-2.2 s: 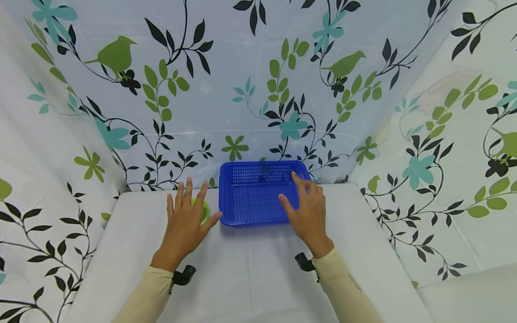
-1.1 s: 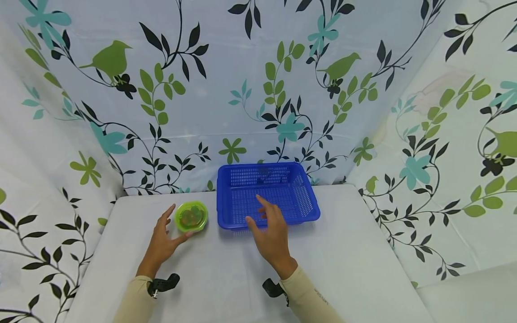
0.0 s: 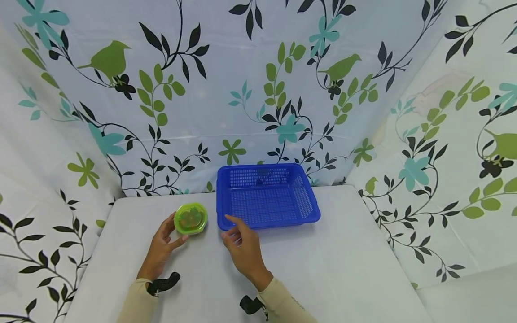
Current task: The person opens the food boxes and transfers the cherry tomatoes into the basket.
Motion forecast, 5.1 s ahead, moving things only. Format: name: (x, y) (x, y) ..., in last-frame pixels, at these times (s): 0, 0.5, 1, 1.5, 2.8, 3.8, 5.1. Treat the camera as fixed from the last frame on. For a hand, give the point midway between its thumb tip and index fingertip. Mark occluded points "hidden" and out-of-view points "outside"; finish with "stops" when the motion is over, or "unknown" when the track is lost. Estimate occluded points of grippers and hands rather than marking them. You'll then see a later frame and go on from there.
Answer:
green plastic lid: (191, 218) (191, 218) (191, 218) (190, 218) (187, 220) (199, 244) (206, 256)
right hand: (220, 225) (204, 231) (193, 233) (193, 229) (194, 230) (206, 254) (210, 266)

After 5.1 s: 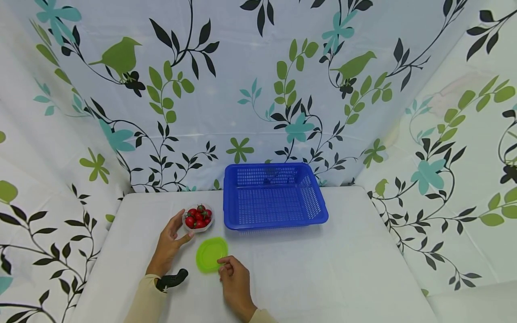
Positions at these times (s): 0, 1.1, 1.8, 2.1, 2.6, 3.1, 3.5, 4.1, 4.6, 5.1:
right hand: (216, 264) (206, 245) (198, 231) (197, 227) (195, 221) (193, 220) (193, 221) (190, 220) (190, 216) (193, 209)

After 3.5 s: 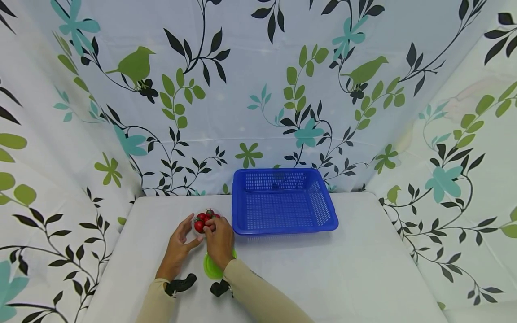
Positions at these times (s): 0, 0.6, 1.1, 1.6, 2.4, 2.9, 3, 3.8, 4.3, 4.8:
red cherry tomato: hidden hidden hidden (203, 219) (217, 210) (229, 203) (231, 202) (248, 197) (252, 196) (253, 198)
right hand: (202, 225) (199, 224) (199, 220) (202, 213) (216, 204) (229, 198) (232, 196) (248, 191) (252, 190) (253, 192)

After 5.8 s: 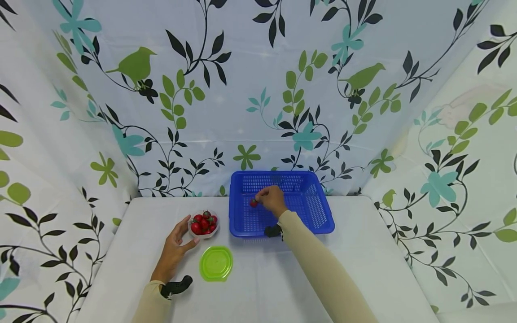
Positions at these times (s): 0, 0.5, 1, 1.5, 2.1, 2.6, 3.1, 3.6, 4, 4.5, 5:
right hand: (253, 199) (253, 201) (253, 202) (252, 204) (244, 194) (232, 193) (215, 202) (204, 209) (200, 212) (200, 214) (201, 216)

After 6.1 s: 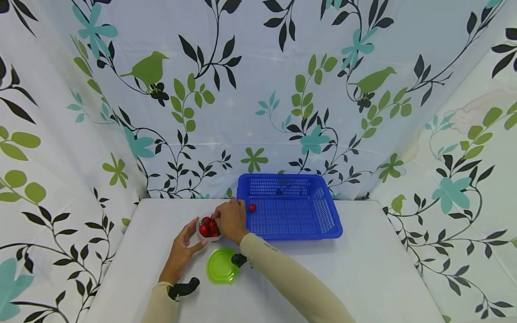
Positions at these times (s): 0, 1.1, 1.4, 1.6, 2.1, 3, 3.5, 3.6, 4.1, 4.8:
red cherry tomato with dark top: (217, 220) (224, 215) (230, 212) (234, 209) (244, 205) (259, 202) (265, 202) (267, 202) (269, 203) (269, 205)
right hand: (210, 215) (218, 207) (224, 204) (228, 202) (238, 199) (254, 196) (261, 196) (263, 196) (265, 197) (265, 200)

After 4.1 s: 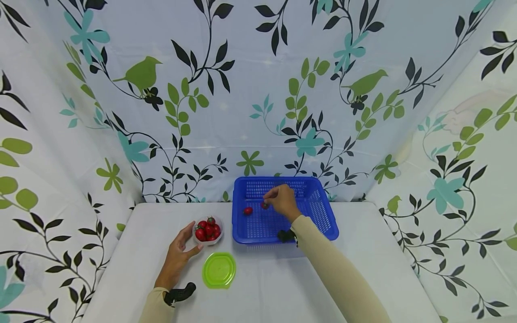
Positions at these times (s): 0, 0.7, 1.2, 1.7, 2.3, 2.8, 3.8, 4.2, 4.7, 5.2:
right hand: (261, 200) (261, 203) (262, 206) (262, 207) (262, 209) (254, 204) (216, 214) (205, 219) (197, 226) (195, 230)

